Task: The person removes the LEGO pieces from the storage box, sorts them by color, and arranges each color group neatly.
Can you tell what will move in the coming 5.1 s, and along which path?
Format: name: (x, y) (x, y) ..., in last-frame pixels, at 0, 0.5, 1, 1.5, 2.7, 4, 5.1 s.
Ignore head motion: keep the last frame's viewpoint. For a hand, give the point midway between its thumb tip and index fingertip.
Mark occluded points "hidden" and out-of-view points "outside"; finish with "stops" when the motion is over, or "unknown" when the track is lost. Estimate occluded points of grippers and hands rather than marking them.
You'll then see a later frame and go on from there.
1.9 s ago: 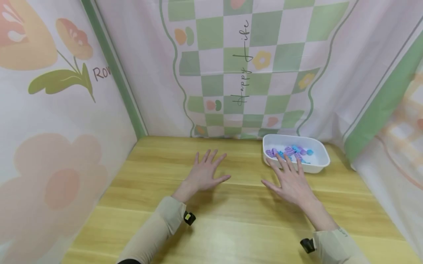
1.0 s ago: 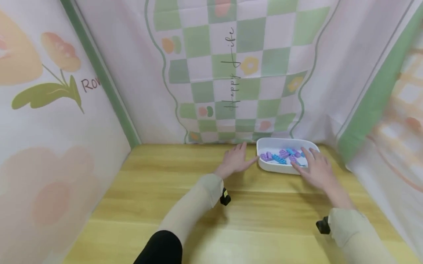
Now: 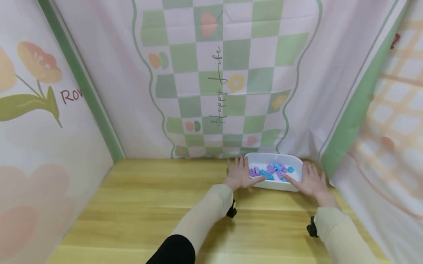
white plastic storage box: (274, 172) (273, 171) (265, 174) (256, 177) (213, 188) (189, 196) (182, 196)
purple LEGO brick: (252, 173) (250, 173) (242, 175) (233, 178) (194, 192) (171, 199) (166, 199)
purple LEGO brick: (256, 171) (255, 170) (247, 173) (238, 176) (199, 190) (175, 197) (170, 197)
purple LEGO brick: (280, 175) (278, 175) (270, 178) (262, 181) (224, 190) (202, 198) (198, 198)
right hand: (305, 168) (302, 170) (294, 173) (285, 176) (244, 184) (220, 192) (215, 193)

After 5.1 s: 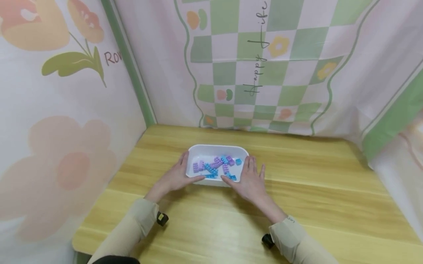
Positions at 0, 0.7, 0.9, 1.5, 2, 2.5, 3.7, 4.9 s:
white plastic storage box: (217, 164) (203, 156) stops
purple LEGO brick: (196, 167) (195, 167) (195, 167) (195, 167) (196, 167) (202, 162) (264, 160) (261, 162)
purple LEGO brick: (226, 169) hidden hidden hidden hidden hidden (218, 162) (218, 162)
left hand: (204, 163) (204, 162) (204, 162) (203, 161) (203, 162) (203, 161) (198, 156) (200, 155)
right hand: (244, 166) (230, 159) (218, 162) (203, 168) (204, 167) (210, 161) (272, 160) (223, 150)

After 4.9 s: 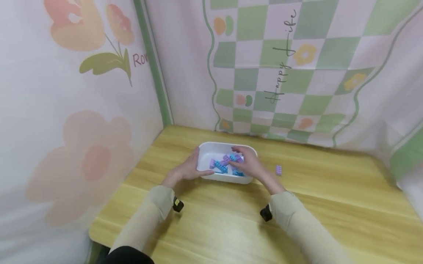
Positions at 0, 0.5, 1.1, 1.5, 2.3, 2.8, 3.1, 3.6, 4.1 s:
purple LEGO brick: (212, 164) (212, 164) (212, 162) (214, 159) (215, 155) (227, 152) (239, 151) (274, 154) (286, 164)
right hand: (240, 155) (222, 160) (221, 163) (221, 161) (222, 155) (234, 152) (247, 152) (281, 153) (293, 164)

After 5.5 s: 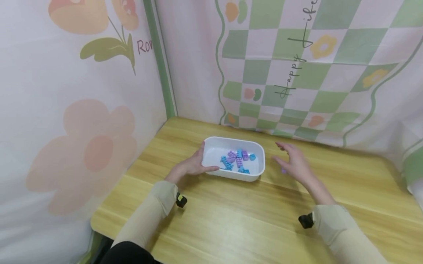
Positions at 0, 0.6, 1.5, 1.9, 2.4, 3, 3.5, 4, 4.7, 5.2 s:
purple LEGO brick: (239, 163) (239, 163) (239, 163) (240, 162) (241, 162) (243, 154) (246, 156) (260, 154) (302, 169) (308, 176)
right hand: (284, 150) (253, 152) (249, 160) (249, 162) (250, 163) (249, 155) (251, 157) (266, 155) (308, 167) (314, 177)

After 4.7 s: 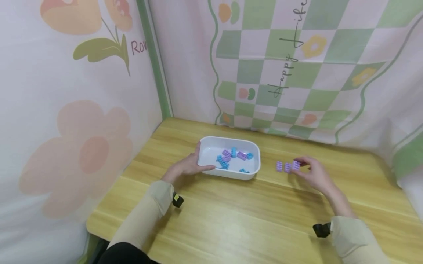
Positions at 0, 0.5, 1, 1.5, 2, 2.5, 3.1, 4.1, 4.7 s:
purple LEGO brick: (296, 166) (302, 173) (301, 171) stops
right hand: (301, 165) (308, 174) (306, 171) (306, 171) (309, 167) (298, 152) (252, 146) (231, 157) (230, 158)

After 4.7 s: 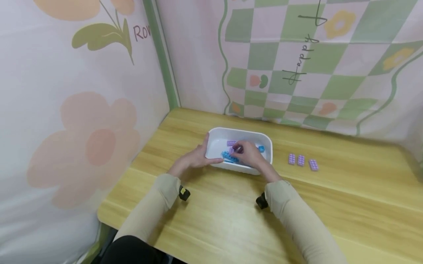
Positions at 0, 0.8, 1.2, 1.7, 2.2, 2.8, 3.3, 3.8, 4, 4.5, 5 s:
purple LEGO brick: (233, 150) (233, 153) (234, 152) (270, 140) (309, 151) (327, 166) stops
right hand: (240, 151) (239, 155) (241, 153) (278, 140) (316, 150) (337, 166) (335, 169) (333, 157) (326, 150) (287, 135) (255, 139)

